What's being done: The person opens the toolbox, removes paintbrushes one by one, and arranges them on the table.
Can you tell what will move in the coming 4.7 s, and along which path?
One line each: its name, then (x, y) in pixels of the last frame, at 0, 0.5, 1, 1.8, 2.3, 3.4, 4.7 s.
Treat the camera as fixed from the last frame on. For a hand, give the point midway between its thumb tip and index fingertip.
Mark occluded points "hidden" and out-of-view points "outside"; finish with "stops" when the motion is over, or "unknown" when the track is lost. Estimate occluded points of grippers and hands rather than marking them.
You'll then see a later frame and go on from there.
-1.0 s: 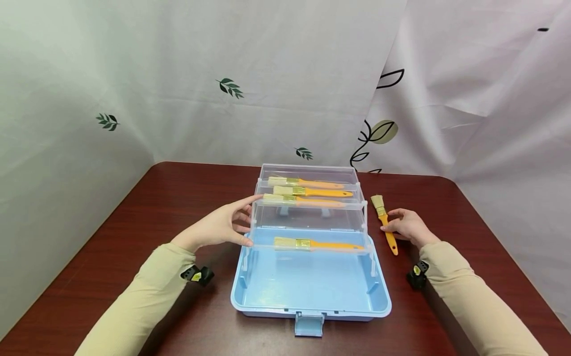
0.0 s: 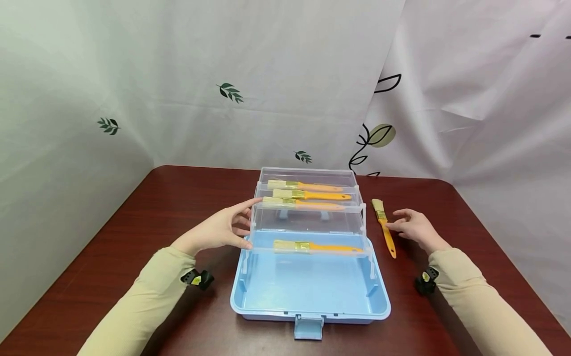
right hand: (388, 222) (385, 218) (369, 214) (341, 221) (317, 235) (316, 245) (315, 247)

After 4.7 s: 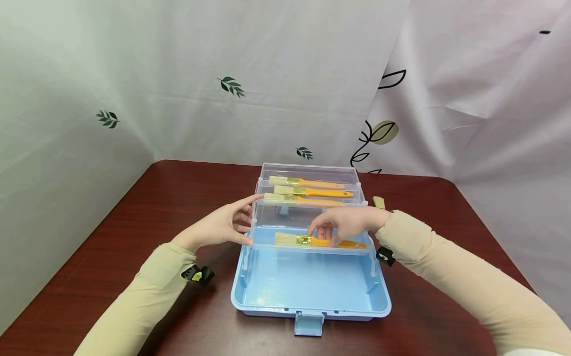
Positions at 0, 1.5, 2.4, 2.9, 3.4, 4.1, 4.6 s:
orange-handled paintbrush: (319, 242) (319, 231) (324, 224) (330, 226) (341, 224) (359, 220) (372, 217)
right hand: (316, 245) (313, 234) (319, 226) (326, 226) (338, 225) (358, 219) (371, 215)

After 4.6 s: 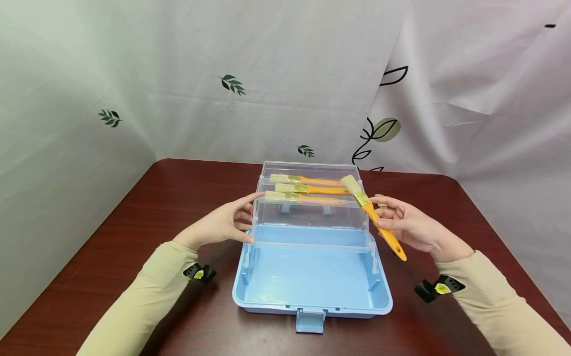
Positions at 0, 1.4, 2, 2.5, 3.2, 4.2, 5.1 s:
orange-handled paintbrush: (373, 215) (409, 215) (405, 220) (402, 222) stops
right hand: (372, 213) (408, 211) (405, 215) (400, 220) (397, 223) (401, 221) (400, 207)

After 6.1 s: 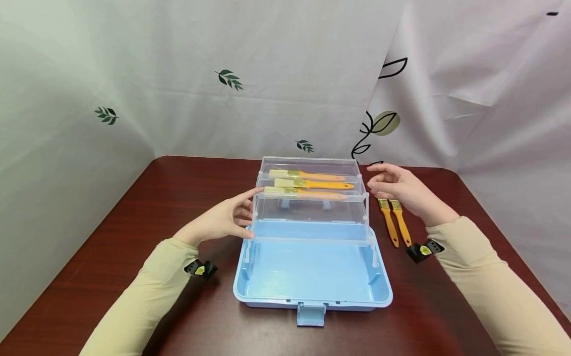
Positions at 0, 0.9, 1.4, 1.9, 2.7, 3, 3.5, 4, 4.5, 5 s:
orange-handled paintbrush: (305, 193) (305, 193) (305, 193) (305, 193) (305, 193) (305, 192) (305, 191) (305, 190) (304, 188) (303, 181)
right hand: (367, 177) (315, 182) (312, 189) (312, 191) (311, 191) (311, 191) (311, 192) (313, 192) (311, 190) (308, 185)

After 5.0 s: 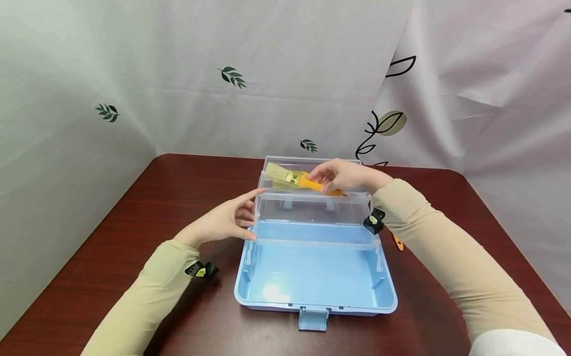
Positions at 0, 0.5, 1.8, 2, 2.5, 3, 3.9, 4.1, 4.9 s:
orange-handled paintbrush: (307, 182) (312, 162) (342, 176) (348, 180) (366, 188) (387, 194) (425, 206) (426, 209) (422, 219)
right hand: (312, 186) (315, 170) (342, 181) (349, 186) (368, 193) (389, 198) (428, 209) (429, 211) (423, 221)

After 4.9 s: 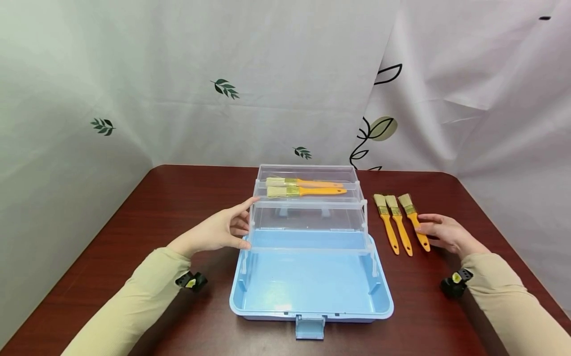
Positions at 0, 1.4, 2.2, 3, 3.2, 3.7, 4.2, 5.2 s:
right hand: (417, 224) (417, 229) (406, 218) (376, 197) (367, 191) (341, 185) (316, 189) (311, 193)

